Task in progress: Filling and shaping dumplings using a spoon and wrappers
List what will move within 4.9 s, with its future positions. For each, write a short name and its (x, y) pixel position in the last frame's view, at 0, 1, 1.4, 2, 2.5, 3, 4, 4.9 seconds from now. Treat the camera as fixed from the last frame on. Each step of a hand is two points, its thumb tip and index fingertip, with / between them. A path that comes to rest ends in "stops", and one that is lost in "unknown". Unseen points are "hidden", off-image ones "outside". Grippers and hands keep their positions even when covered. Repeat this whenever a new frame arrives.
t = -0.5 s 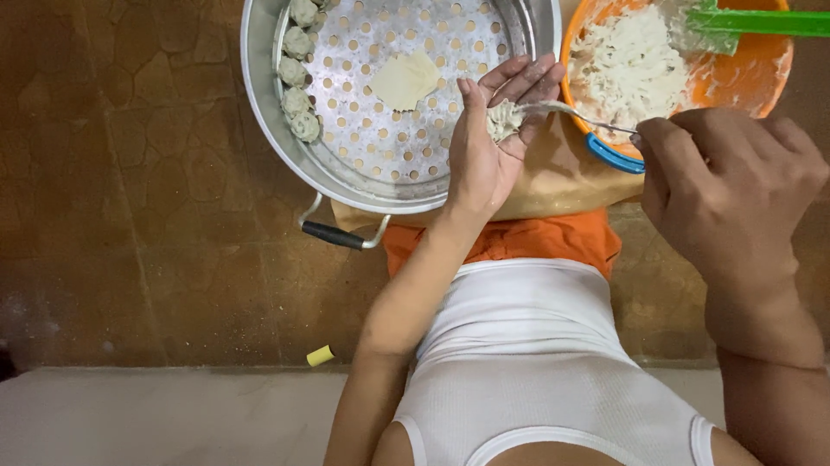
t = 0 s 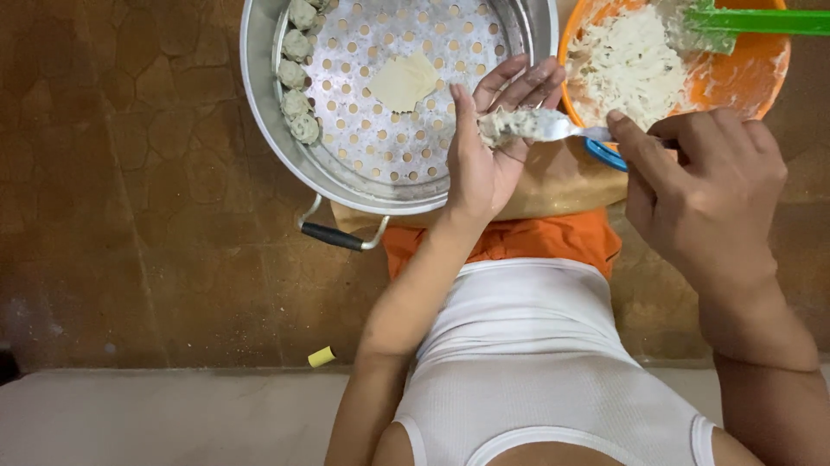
metal spoon: (580, 131) (580, 122) (572, 136) (578, 149) (586, 132) (590, 145) (602, 154) (708, 145)
ball of white dumpling filling: (497, 127) (497, 131) (490, 131) (496, 138) (505, 140) (497, 146) (508, 143) (499, 142)
left hand: (456, 86)/(526, 61) (490, 93)/(514, 57) (492, 94)/(505, 65) (495, 86)/(519, 60) (498, 94)/(531, 56) (512, 112)/(524, 57) (500, 99)/(540, 62) (494, 97)/(522, 62)
right hand: (640, 132)/(609, 118) (636, 131)/(615, 125) (646, 153)/(592, 130) (665, 162)/(598, 143) (661, 150)/(627, 142) (668, 162)/(611, 143) (670, 158)/(626, 151) (762, 157)/(749, 154)

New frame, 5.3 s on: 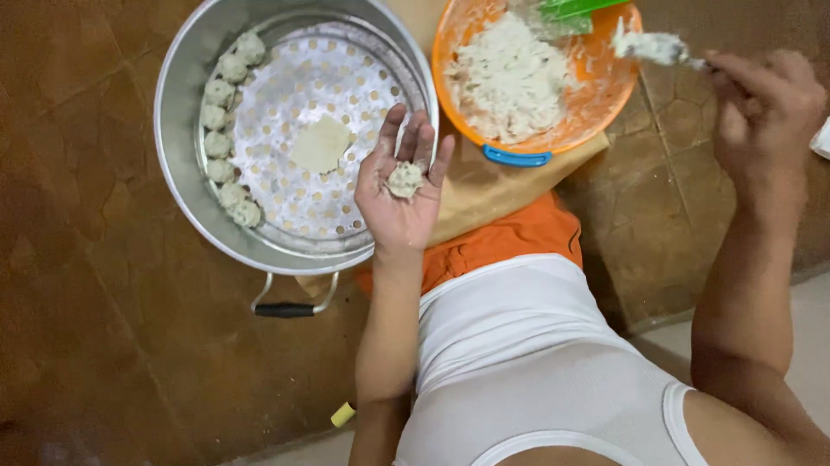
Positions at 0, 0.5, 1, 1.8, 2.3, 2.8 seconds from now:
metal spoon: (689, 60) (701, 65) (700, 67) (692, 85) (633, 108) (672, 81)
right hand: (725, 75)/(705, 54) (726, 73)/(717, 55) (732, 71)/(724, 56) (773, 93)/(715, 78) (699, 100)/(677, 98) (706, 87)/(699, 70)

